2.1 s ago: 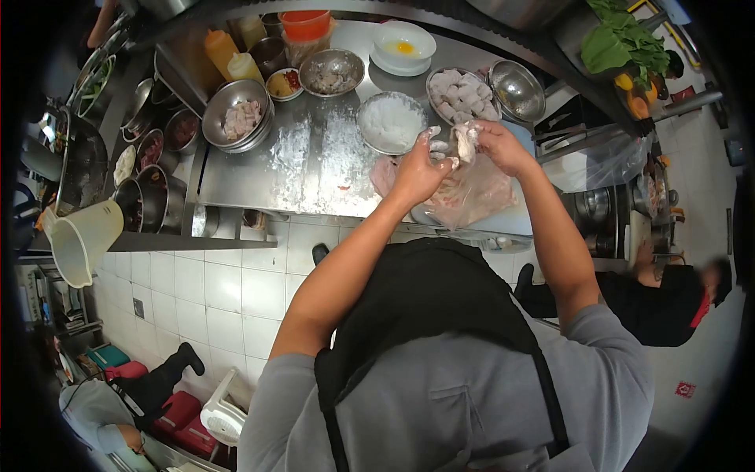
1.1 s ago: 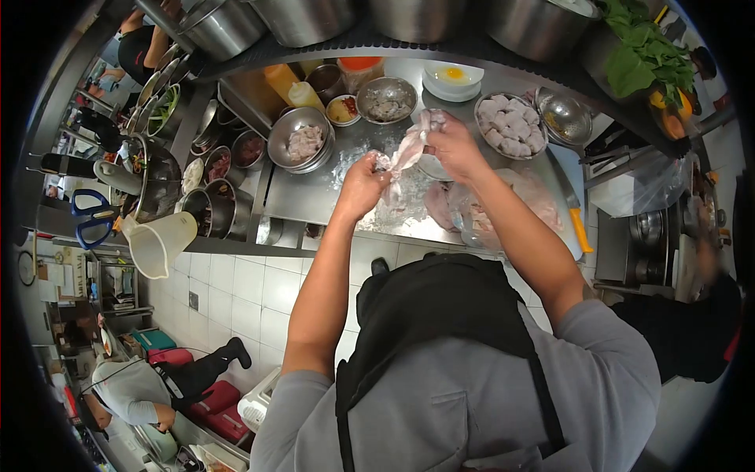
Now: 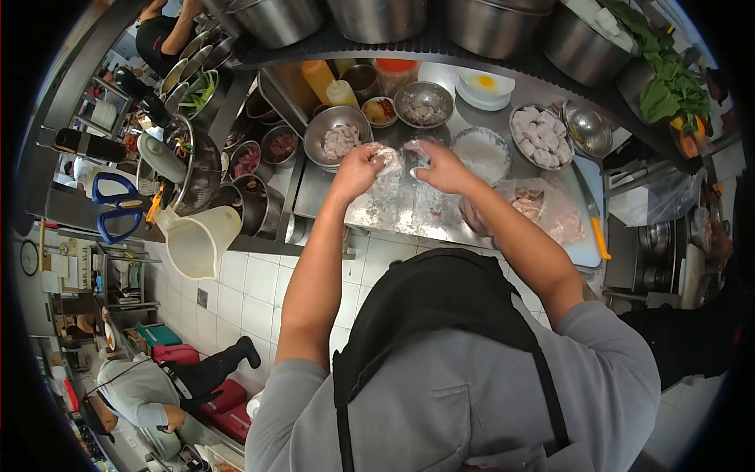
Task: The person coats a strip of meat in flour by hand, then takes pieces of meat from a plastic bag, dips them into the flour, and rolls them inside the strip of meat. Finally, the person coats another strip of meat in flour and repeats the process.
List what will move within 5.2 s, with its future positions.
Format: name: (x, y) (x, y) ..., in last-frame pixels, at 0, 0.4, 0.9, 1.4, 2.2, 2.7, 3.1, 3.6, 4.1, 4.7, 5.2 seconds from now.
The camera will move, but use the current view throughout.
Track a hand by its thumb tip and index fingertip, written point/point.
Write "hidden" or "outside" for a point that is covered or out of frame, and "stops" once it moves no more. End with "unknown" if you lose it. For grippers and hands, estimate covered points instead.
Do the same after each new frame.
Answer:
thin strip of raw meat: (387, 162) (385, 159) (392, 169) (402, 163) (351, 173) (332, 158) (333, 154) (360, 146) (383, 149) (409, 179) (405, 179)
left hand: (383, 159)/(390, 160) (368, 159)/(369, 150) (374, 161)/(384, 150) (401, 161)/(400, 161) (345, 171)/(352, 170) (321, 156)/(325, 155) (318, 140)/(322, 134) (330, 145)/(343, 142) (377, 164)/(378, 161) (401, 200)/(402, 196) (404, 213)/(392, 207)
right hand: (422, 172)/(406, 142) (403, 167)/(391, 145) (399, 154)/(402, 153) (411, 165)/(416, 159) (343, 129)/(341, 121) (338, 168)/(330, 167) (343, 159)/(329, 145) (368, 150)/(357, 127) (395, 153)/(383, 128) (416, 164)/(411, 150) (416, 156)/(414, 143)

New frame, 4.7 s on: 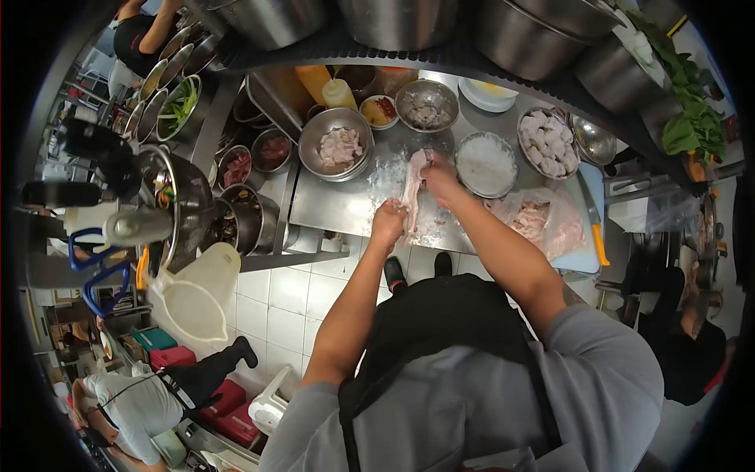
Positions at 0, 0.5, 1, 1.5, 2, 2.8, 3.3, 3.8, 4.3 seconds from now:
left hand: (404, 210)/(405, 205) (407, 222)/(394, 216) (405, 234)/(403, 219) (404, 201)/(404, 188) (410, 208)/(408, 196) (400, 228)/(400, 212) (388, 242)/(397, 226) (392, 251)/(407, 235) (395, 225)/(405, 205)
right hand: (421, 173)/(415, 157) (419, 162)/(417, 148) (416, 169)/(413, 159) (423, 176)/(421, 166) (418, 176)/(414, 161) (421, 176)/(417, 163) (433, 230)/(422, 220) (432, 224)/(423, 212) (420, 173)/(416, 160)

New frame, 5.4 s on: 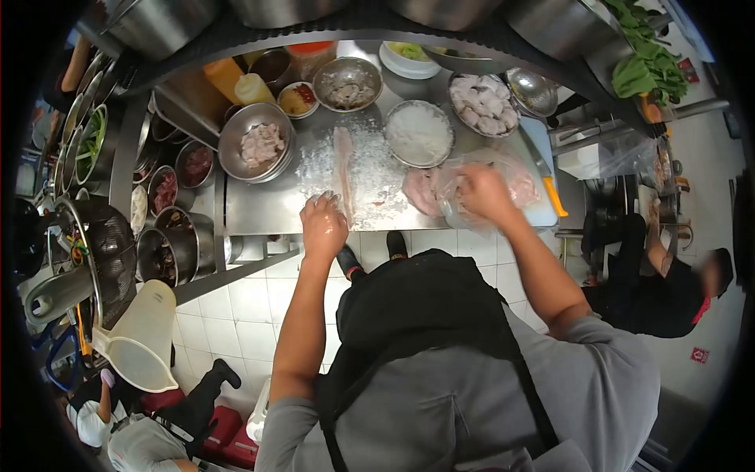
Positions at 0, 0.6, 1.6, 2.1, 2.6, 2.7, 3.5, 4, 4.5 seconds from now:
thin strip of raw meat: hidden hidden (521, 167) (542, 159) (566, 154) (570, 149) (365, 124) (313, 157) (314, 158)
clear plastic bag of meat: (490, 189) (493, 191) (525, 204) (518, 200) (514, 198) (520, 200) (505, 349) stops
left hand: (339, 216)/(336, 199) (446, 204)/(445, 192) (498, 175)/(506, 153) (485, 174)/(481, 169) (480, 180)/(474, 173) (476, 178)/(469, 171) (337, 163)/(338, 157) (303, 156)/(304, 140) (299, 171)/(297, 166)
right hand: (463, 180)/(459, 175) (489, 195)/(486, 192) (524, 162)/(514, 164) (556, 140)/(544, 139) (594, 126)/(579, 128) (596, 123)/(578, 124) (380, 100)/(363, 114) (332, 182)/(325, 146) (335, 148)/(333, 148)

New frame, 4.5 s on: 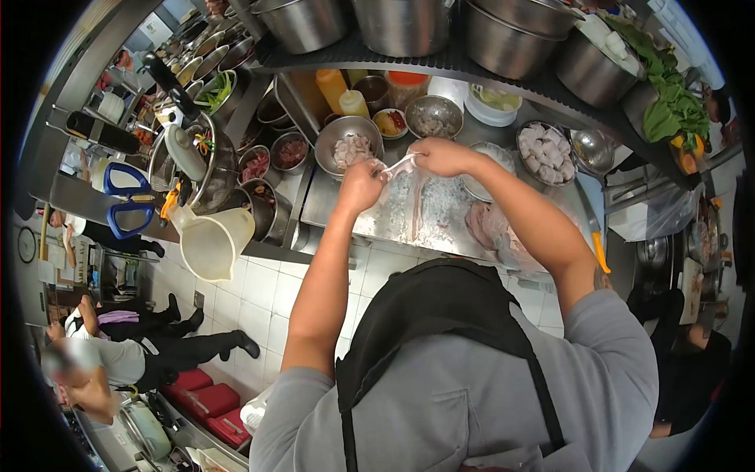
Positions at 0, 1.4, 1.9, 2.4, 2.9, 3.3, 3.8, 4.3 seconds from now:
thin strip of raw meat: (399, 166) (413, 183) (402, 179) (343, 205) (353, 154) (379, 157) (394, 143) (402, 147)
left hand: (385, 174)/(383, 170) (411, 178)/(409, 179) (389, 176)/(394, 173) (341, 190)/(350, 186) (345, 159)/(348, 148) (368, 158)/(371, 148) (389, 157)/(379, 158) (402, 179)/(405, 173)
right hand: (418, 161)/(415, 163) (423, 178)/(426, 170) (401, 163)/(402, 168) (345, 151)/(341, 145) (354, 165)/(342, 154) (375, 147)/(373, 146) (398, 139)/(392, 131) (403, 144)/(397, 125)

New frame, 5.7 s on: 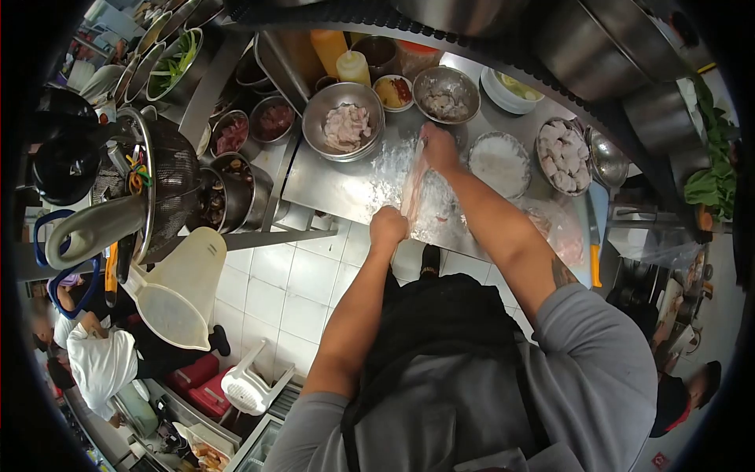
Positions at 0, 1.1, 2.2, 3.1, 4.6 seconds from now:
left hand: (400, 216)/(396, 218) (407, 215)/(409, 198) (411, 159)/(416, 144) (396, 220)/(407, 204) (422, 222)/(416, 218)
right hand: (428, 140)/(425, 134) (425, 203)/(419, 195) (429, 170)/(428, 155) (433, 218)/(426, 206) (433, 203)/(430, 200)

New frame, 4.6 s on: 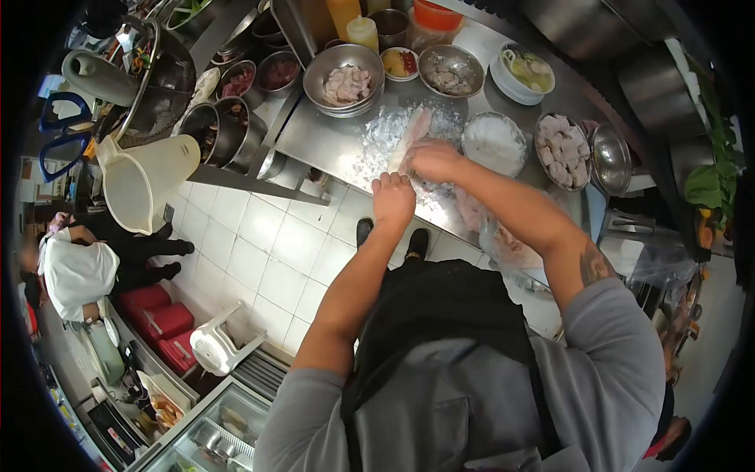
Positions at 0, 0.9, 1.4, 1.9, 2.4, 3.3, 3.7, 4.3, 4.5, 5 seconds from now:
thin strip of raw meat: (403, 151) (400, 167) (398, 164) (396, 165) (418, 128) (415, 124) (403, 152) stops
left hand: (406, 189)/(402, 184) (387, 195)/(385, 190) (393, 191)/(391, 188) (389, 202)/(390, 191) (418, 149)/(416, 143) (409, 139)/(409, 131) (396, 189)/(399, 173) (375, 207)/(376, 190) (344, 222)/(342, 207) (302, 257)/(299, 247)
right hand: (420, 171)/(418, 168) (410, 155)/(407, 153) (412, 171)/(410, 164) (407, 160)/(402, 159) (435, 122)/(433, 123) (428, 115)/(424, 114) (420, 129)/(415, 127) (441, 123)/(437, 116) (464, 80)/(460, 76) (446, 67)/(453, 67)

